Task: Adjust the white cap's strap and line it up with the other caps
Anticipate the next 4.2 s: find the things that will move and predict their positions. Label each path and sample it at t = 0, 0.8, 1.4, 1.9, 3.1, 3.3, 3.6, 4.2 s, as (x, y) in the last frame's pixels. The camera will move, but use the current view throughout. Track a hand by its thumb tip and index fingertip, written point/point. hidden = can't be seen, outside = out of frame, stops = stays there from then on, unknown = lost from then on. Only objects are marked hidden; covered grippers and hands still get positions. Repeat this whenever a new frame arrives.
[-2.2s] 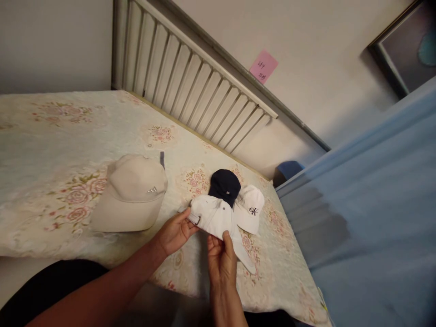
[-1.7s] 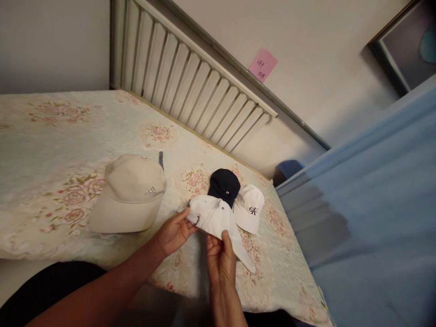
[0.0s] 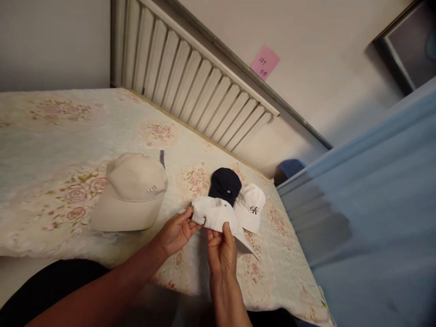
white cap with a dark pony logo: (219, 217) (217, 214) (213, 221) (213, 222) (216, 221) (218, 222) (220, 223) (216, 227)
left hand: (193, 209)/(196, 204) (205, 227)/(214, 228) (193, 217)/(193, 209) (195, 219)/(193, 219) (197, 248)/(203, 241) (197, 244)/(200, 239) (199, 235)/(202, 229) (197, 225)/(203, 212)
right hand: (225, 221)/(227, 212) (223, 216)/(224, 214) (226, 211)/(228, 215) (223, 211)/(224, 215) (215, 210)/(215, 211) (209, 211)/(206, 215) (204, 217)/(199, 221) (195, 242)/(192, 228)

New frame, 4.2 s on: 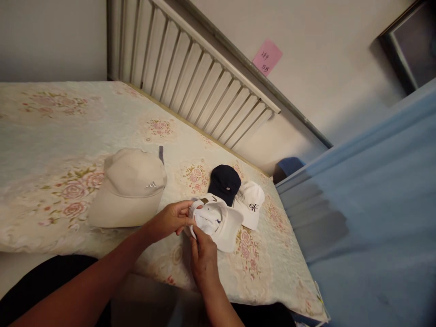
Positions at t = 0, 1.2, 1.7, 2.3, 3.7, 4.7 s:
white cap with a dark pony logo: (215, 223) (211, 217) (207, 212) (220, 227) (201, 235) (242, 268)
left hand: (196, 222)/(202, 209) (193, 212)/(194, 206) (189, 205)/(192, 199) unknown
right hand: (194, 239)/(191, 224) (209, 242)/(204, 229) (218, 238)/(214, 235) (252, 237)/(244, 224) (203, 283)/(206, 250) (270, 284)/(259, 266)

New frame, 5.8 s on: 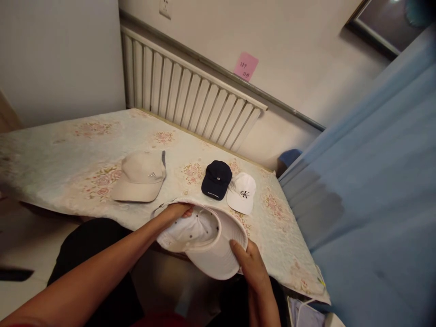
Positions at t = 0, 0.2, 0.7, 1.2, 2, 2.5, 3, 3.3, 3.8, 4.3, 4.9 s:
white cap with a dark pony logo: (202, 235) (206, 232) (204, 217) (200, 210) (206, 211) (207, 210) (206, 210) (210, 217) (220, 225) (249, 228) (279, 211)
right hand: (232, 239)/(227, 243) (236, 232)/(232, 236) (235, 227)/(222, 216) (230, 231)/(220, 217) (226, 231)/(219, 219) (228, 236)/(222, 220) (239, 243)/(231, 238) (241, 250)/(231, 245) (244, 254)/(241, 245) (274, 259)/(266, 247) (291, 237)/(291, 230)

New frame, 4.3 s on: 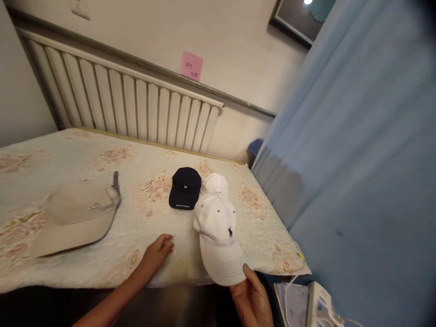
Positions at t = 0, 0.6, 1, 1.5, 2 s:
white cap with a dark pony logo: (219, 236) (251, 205) (246, 192) (240, 195) (239, 195)
left hand: (174, 242)/(174, 238) (168, 237)/(169, 228) stops
right hand: (246, 262)/(239, 250) (265, 227)/(265, 220) (254, 210)/(255, 205) (249, 210)/(249, 207) (251, 209)/(249, 208)

